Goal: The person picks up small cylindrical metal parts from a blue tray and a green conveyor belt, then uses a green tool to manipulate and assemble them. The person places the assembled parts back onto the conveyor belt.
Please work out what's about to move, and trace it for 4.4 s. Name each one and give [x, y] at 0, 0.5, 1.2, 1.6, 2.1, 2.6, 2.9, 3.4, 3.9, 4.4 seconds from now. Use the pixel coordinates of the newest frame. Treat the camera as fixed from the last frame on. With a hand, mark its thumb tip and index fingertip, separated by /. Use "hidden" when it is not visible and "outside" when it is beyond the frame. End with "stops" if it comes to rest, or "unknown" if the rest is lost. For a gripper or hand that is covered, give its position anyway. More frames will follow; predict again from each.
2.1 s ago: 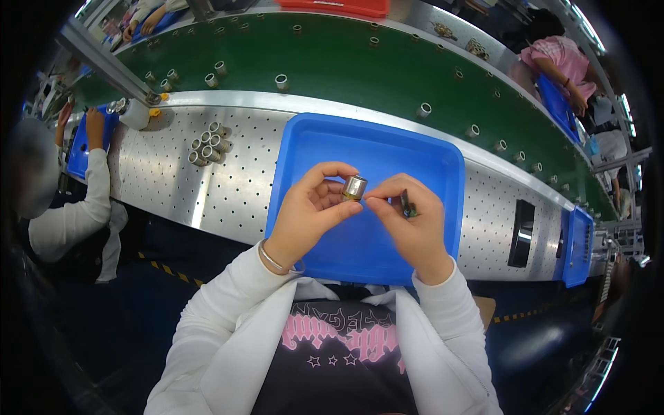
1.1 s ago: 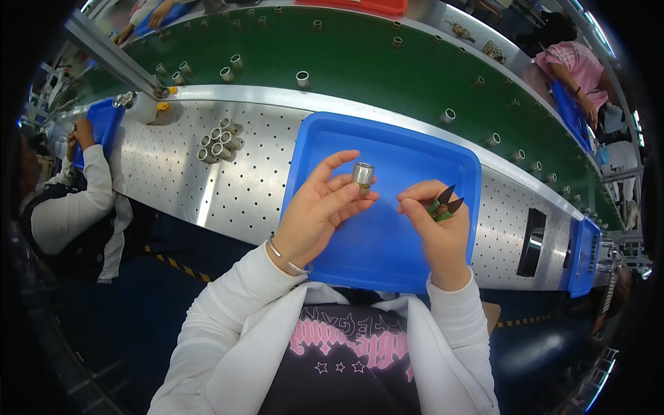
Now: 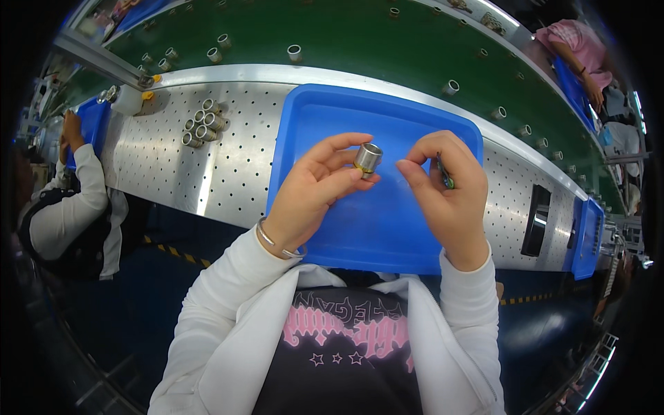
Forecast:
green-handled snips: [444, 174] [440, 190] [393, 179] [405, 159] [401, 177] [404, 178] [400, 174] [413, 177] [412, 181] [427, 179]
cylindrical metal part: [367, 159] [370, 168] [371, 156] [368, 158] [362, 153] [364, 153] [364, 153] [367, 157] [367, 163] [374, 172]
left hand: [360, 170]/[366, 138] [363, 182]/[371, 146] [363, 177]/[370, 142] [362, 173]/[366, 140] [358, 169]/[357, 133] [360, 169]/[359, 135] [360, 166]/[362, 132] [361, 165]/[367, 139] [366, 178]/[375, 145] [368, 182]/[384, 155]
right hand: [406, 166]/[417, 164] [392, 170]/[403, 165] [377, 179]/[374, 159] [383, 171]/[389, 152] [387, 179]/[391, 167] [390, 177]/[394, 169] [381, 180]/[386, 167] [392, 175]/[396, 161] [390, 178]/[397, 164] [401, 175]/[410, 157]

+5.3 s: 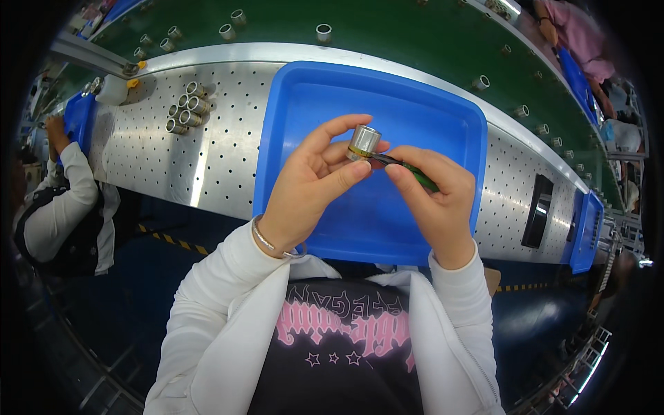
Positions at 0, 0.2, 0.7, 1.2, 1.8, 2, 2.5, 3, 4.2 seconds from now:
green-handled snips: [407, 169] [410, 171] [438, 121] [450, 47] [256, 12] [275, 8] [366, 124] [409, 168] [441, 169]
cylindrical metal part: [363, 143] [364, 145] [395, 114] [435, 56] [455, 63] stops
cylindrical metal part: [238, 17] [238, 17] [238, 17] [238, 17] [242, 16] [230, 22] [279, 141] [303, 162] [366, 183]
left hand: [366, 165]/[365, 118] [367, 167]/[367, 122] [369, 181]/[367, 113] [322, 145]/[334, 140] [289, 153]/[299, 142] [261, 134]/[270, 122] [308, 153]/[309, 107] [312, 170]/[312, 120] [354, 189]/[362, 140]
right hand: [389, 169]/[392, 158] [392, 169]/[395, 159] [414, 118]/[413, 111] [432, 45]/[432, 45] [258, 17]/[261, 14] [266, 17]/[268, 17] [334, 133]/[327, 117] [363, 180]/[366, 175] [403, 176]/[407, 171]

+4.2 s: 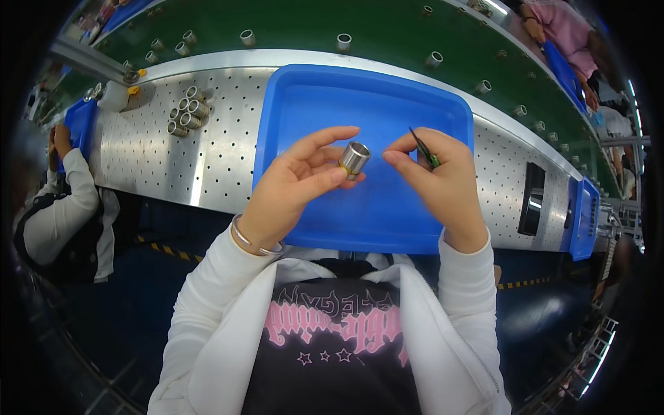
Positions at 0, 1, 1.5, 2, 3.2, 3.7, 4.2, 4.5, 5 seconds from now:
green-handled snips: [426, 151] [417, 143] [384, 157] [388, 159] [398, 154] [402, 165] [414, 147] [388, 164] [390, 166]
cylindrical metal part: [354, 159] [348, 150] [333, 136] hidden [341, 143] [345, 147] [346, 145] [338, 140] [342, 144]
left hand: [345, 174]/[351, 131] [347, 165]/[350, 126] [337, 153]/[333, 116] unknown
right hand: [391, 160]/[394, 156] [380, 138]/[386, 126] [367, 160]/[372, 146] [369, 160]/[375, 150] [374, 154]/[377, 142] [376, 160]/[378, 145] [385, 148]/[400, 128] [368, 168]/[375, 153] [371, 166]/[375, 157]

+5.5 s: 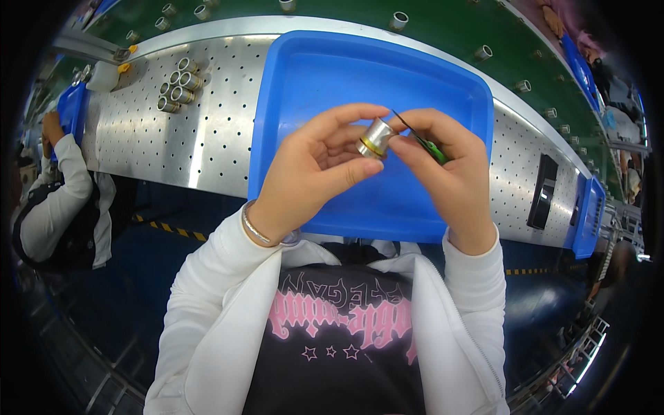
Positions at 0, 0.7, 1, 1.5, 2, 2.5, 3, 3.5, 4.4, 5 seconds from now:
green-handled snips: [425, 143] [464, 37] [448, 54] [435, 120] [436, 143] [442, 160] [426, 156] [444, 167] [464, 141] [486, 153]
cylindrical metal part: [377, 138] [443, 35] [462, 39] stops
cylindrical metal part: [187, 64] [197, 62] [217, 44] [379, 117] [377, 136] [384, 145] [375, 141] [361, 122] [402, 166] [387, 140]
left hand: [377, 166]/[375, 106] [203, 67]/[198, 49] [230, 47]/[228, 16] [338, 114]/[349, 72] [377, 157]/[378, 105] [372, 158]/[383, 123] [375, 159]/[369, 93] [355, 133]/[362, 96] [384, 177]/[387, 107] [372, 146]/[380, 109]
right hand: [394, 142]/[395, 128] [447, 33]/[448, 31] [424, 52]/[412, 41] [400, 126]/[395, 111] [397, 147]/[396, 136] [401, 158]/[400, 139] [382, 157]/[384, 148] [402, 167]/[407, 165] [423, 145]/[422, 131] [434, 143]/[435, 138]

